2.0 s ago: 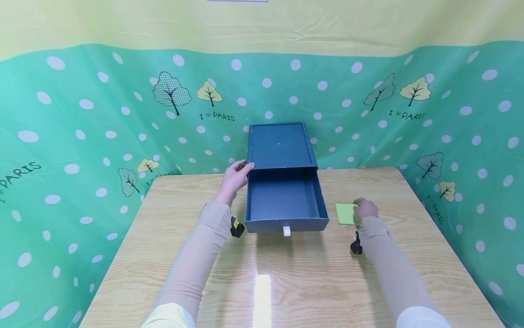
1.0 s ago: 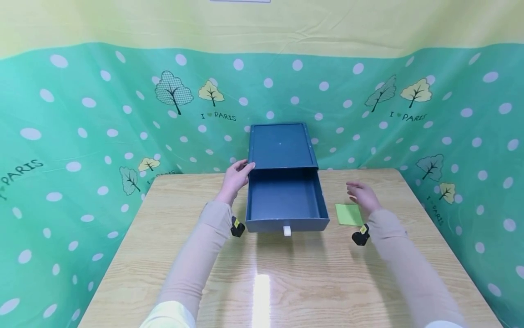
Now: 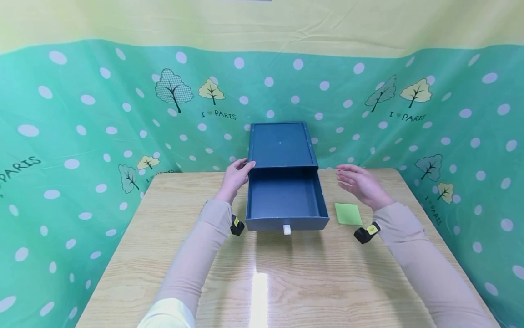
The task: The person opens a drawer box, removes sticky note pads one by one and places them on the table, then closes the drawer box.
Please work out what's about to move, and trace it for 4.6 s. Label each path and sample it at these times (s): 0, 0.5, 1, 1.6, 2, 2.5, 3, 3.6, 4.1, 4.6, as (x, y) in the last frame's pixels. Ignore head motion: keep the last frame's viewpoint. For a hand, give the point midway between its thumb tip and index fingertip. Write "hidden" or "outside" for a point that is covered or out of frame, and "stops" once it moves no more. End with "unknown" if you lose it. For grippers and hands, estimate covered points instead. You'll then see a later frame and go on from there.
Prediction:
right hand: (337, 170) (323, 176) (307, 195) (288, 237) (286, 253) (283, 256) (280, 249) (279, 243) (279, 242) (279, 237)

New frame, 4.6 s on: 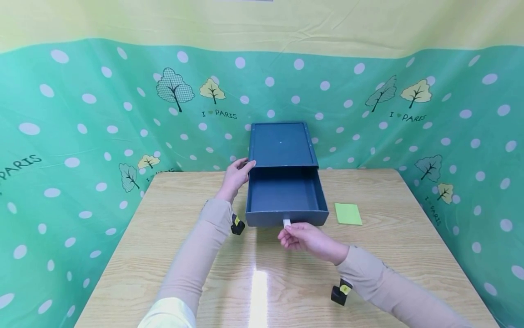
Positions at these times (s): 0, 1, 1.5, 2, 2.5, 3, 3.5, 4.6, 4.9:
blue drawer with white pull tab: (287, 199) (285, 195) (285, 194) (285, 192) (285, 191) (284, 190) (283, 189) stops
right hand: (279, 236) (277, 228) (276, 225) (277, 222) (277, 219) (277, 217) (277, 213) (277, 205) (277, 203)

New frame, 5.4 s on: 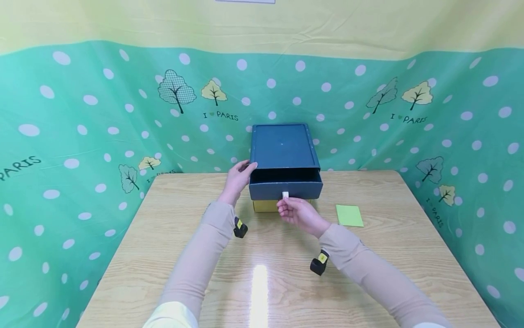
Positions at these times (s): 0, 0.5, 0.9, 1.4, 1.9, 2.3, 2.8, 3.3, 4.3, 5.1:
right hand: (278, 202) (278, 200) (279, 198) (279, 195) (278, 193) (278, 191) (277, 189) (277, 187) stops

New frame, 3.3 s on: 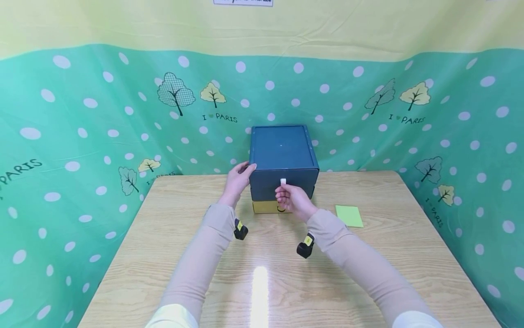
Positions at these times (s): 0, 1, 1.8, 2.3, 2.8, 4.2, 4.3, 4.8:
right hand: (276, 188) (277, 187) (276, 186) (277, 185) (279, 188) (281, 207) (281, 206) (280, 202)

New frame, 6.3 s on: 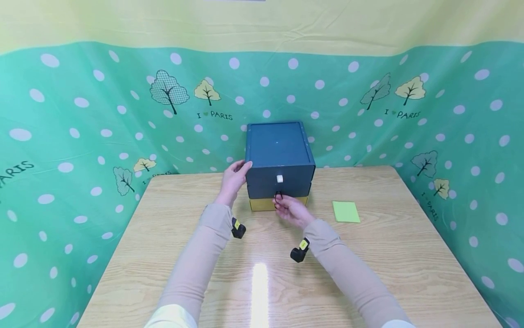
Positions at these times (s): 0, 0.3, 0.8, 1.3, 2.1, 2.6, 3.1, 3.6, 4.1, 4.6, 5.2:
right hand: (275, 199) (274, 200) (274, 202) (274, 203) (275, 206) (275, 209) (275, 211) (275, 213) (274, 215) stops

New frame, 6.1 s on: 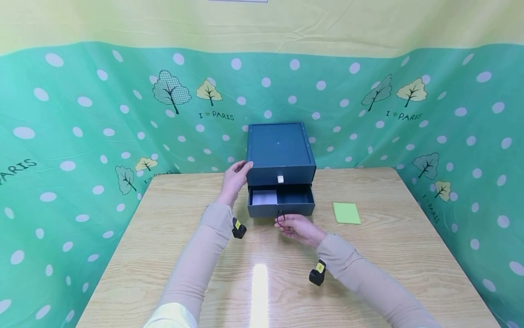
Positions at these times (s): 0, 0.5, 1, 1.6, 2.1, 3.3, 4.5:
right hand: (276, 224) (276, 225) (276, 227) (276, 230) (276, 232) (277, 238) (278, 243)

